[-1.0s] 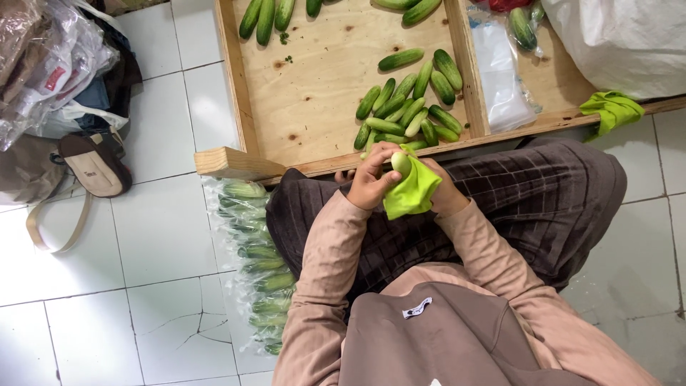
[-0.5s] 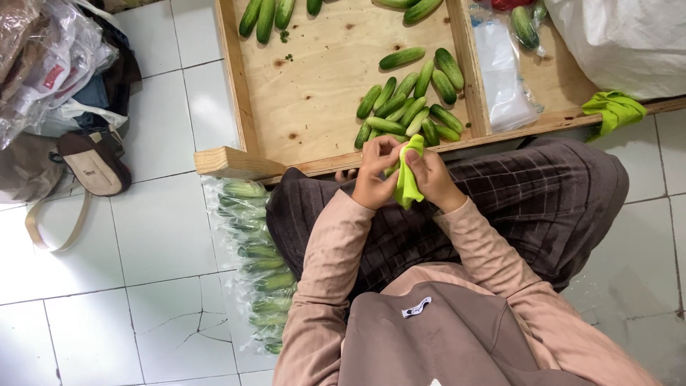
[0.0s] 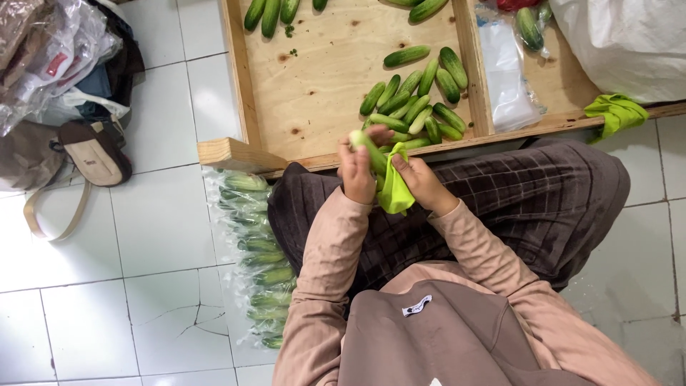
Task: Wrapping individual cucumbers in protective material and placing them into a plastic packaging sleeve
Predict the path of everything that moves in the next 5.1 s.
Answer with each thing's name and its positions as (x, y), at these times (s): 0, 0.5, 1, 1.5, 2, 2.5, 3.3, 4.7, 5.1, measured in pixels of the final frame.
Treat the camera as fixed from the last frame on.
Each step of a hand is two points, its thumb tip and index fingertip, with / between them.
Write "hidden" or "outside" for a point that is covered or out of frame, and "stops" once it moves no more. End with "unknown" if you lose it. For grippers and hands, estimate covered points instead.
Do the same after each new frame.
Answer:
pale-tipped green cucumber: (371, 152) (295, 195) (208, 223) (202, 195) (361, 157) (495, 170) (518, 144) (511, 165) (518, 155)
lime green cloth: (396, 184) (329, 188) (256, 190) (224, 163) (242, 157) stops
left hand: (361, 147)/(362, 133) (318, 180)/(309, 180) (228, 204)/(216, 211) (201, 183)/(195, 186) (369, 156)/(363, 148) (488, 129)/(491, 121) (502, 115)/(499, 123) (474, 162)/(454, 169) (461, 173)/(446, 135)
right hand: (395, 153)/(391, 177) (311, 189)/(308, 178) (243, 191)/(250, 170) (217, 142)/(212, 138) (365, 180)/(355, 155) (486, 180)/(489, 162) (510, 150)/(510, 142) (482, 173)/(489, 166) (493, 157)/(499, 156)

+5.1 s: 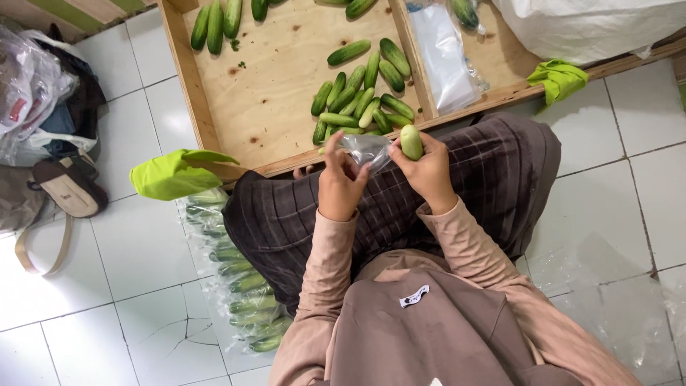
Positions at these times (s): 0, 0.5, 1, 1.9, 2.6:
pale-tipped green cucumber: (411, 143) (392, 147) (380, 168) (365, 196) (381, 224)
clear plastic sleeve: (366, 151) (354, 161) (364, 168) (362, 195) (382, 181)
left hand: (365, 166)/(337, 133) (341, 159)/(339, 151) (359, 161)/(360, 156) (351, 179)/(358, 173) (401, 188)/(391, 177)
right hand: (389, 148)/(393, 146) (388, 167)/(397, 140) (375, 177)/(380, 152) (372, 204)/(373, 204) (387, 169)/(385, 165)

